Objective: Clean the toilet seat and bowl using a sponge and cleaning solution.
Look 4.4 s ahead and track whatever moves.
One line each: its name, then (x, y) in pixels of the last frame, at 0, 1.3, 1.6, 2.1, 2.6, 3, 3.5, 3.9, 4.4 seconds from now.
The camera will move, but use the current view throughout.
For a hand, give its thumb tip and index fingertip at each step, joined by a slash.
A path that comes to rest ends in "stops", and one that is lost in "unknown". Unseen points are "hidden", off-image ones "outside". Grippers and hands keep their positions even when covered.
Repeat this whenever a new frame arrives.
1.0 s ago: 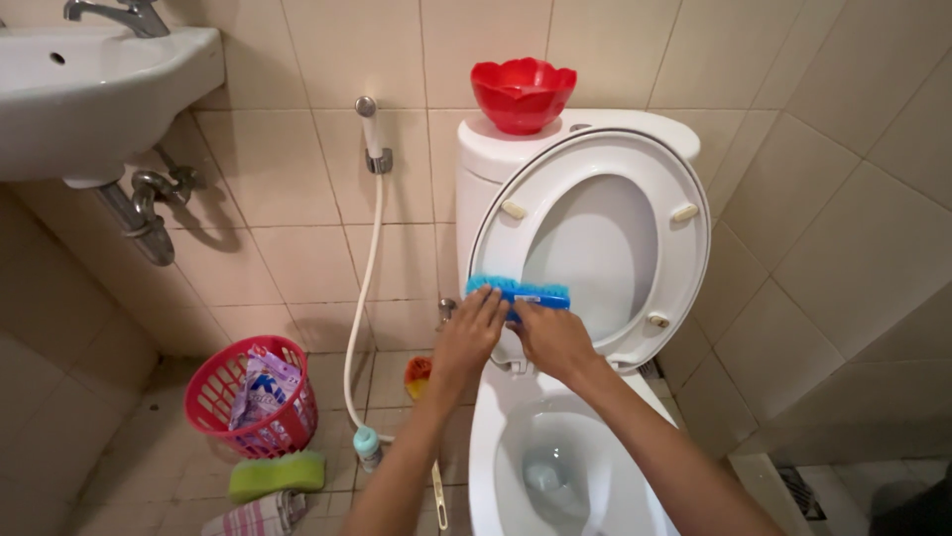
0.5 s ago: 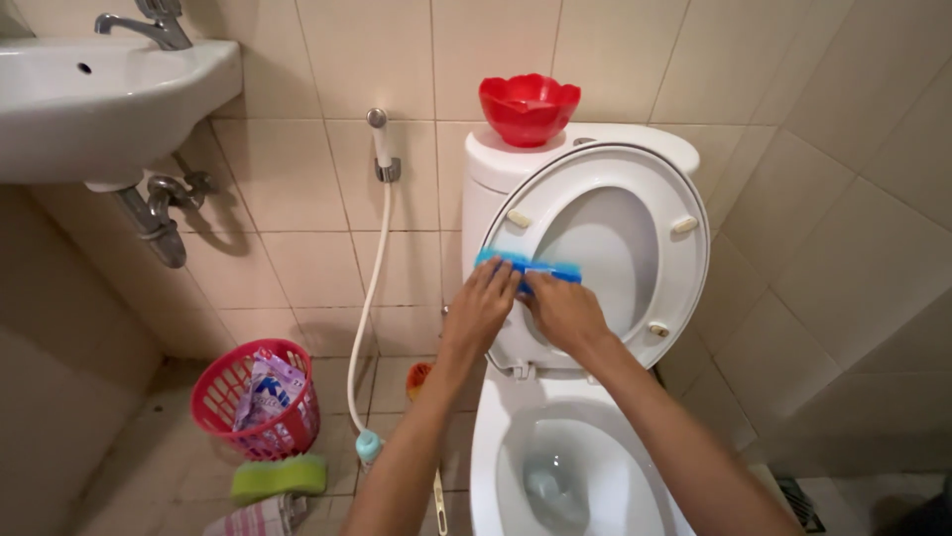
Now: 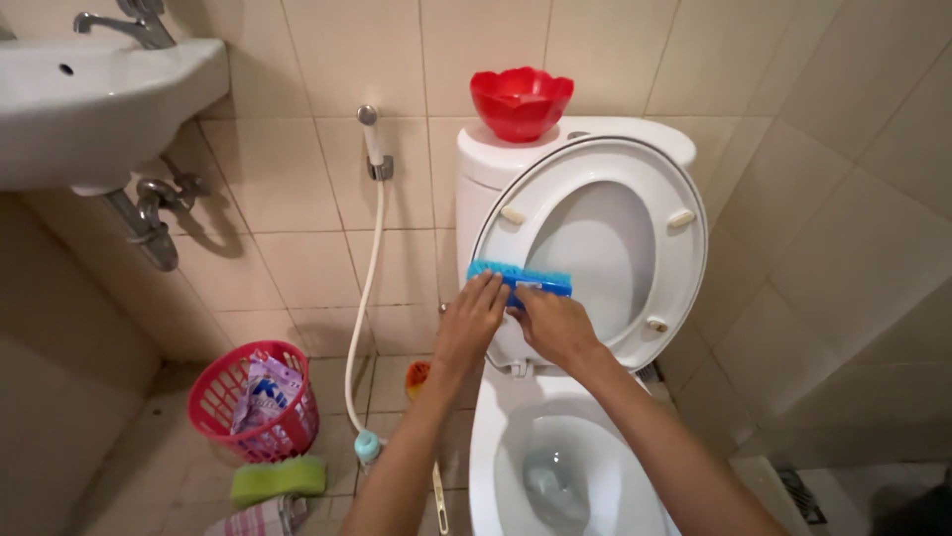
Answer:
blue scrub brush: (519, 281) (532, 245) (532, 260) (520, 307) (521, 304) (530, 255) (530, 256) (523, 297) (524, 309)
left hand: (493, 312)/(502, 284) (511, 270)/(518, 244) (505, 286)/(517, 258) (493, 337)/(503, 311) (497, 330)/(504, 303) (506, 282)/(513, 254) (506, 280)/(516, 256) (497, 325)/(506, 297) (501, 335)/(506, 310)
right hand: (514, 310)/(521, 300) (528, 269)/(536, 259) (529, 283)/(534, 275) (517, 337)/(525, 330) (516, 326)/(524, 320) (526, 281)/(533, 270) (527, 279)/(533, 271) (519, 324)/(527, 314) (521, 338)/(530, 324)

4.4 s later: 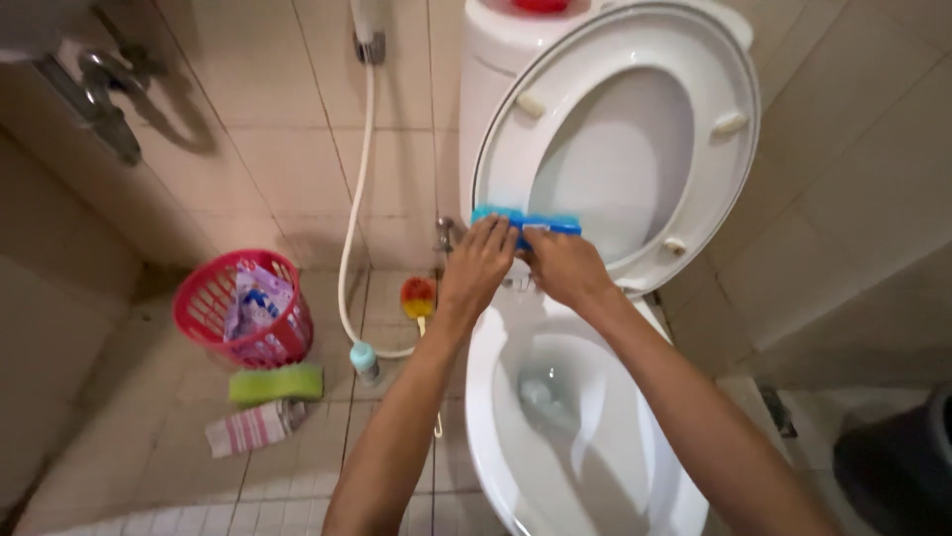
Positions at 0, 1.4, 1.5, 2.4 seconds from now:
blue scrub brush: (527, 225) (543, 144) (542, 146) (572, 117)
left hand: (501, 252)/(508, 226) (517, 174)/(530, 144) (521, 178)/(530, 146) (542, 150)/(554, 114)
right hand: (522, 255)/(532, 241) (541, 176)/(548, 168) (539, 182)/(546, 168) (565, 149)/(570, 130)

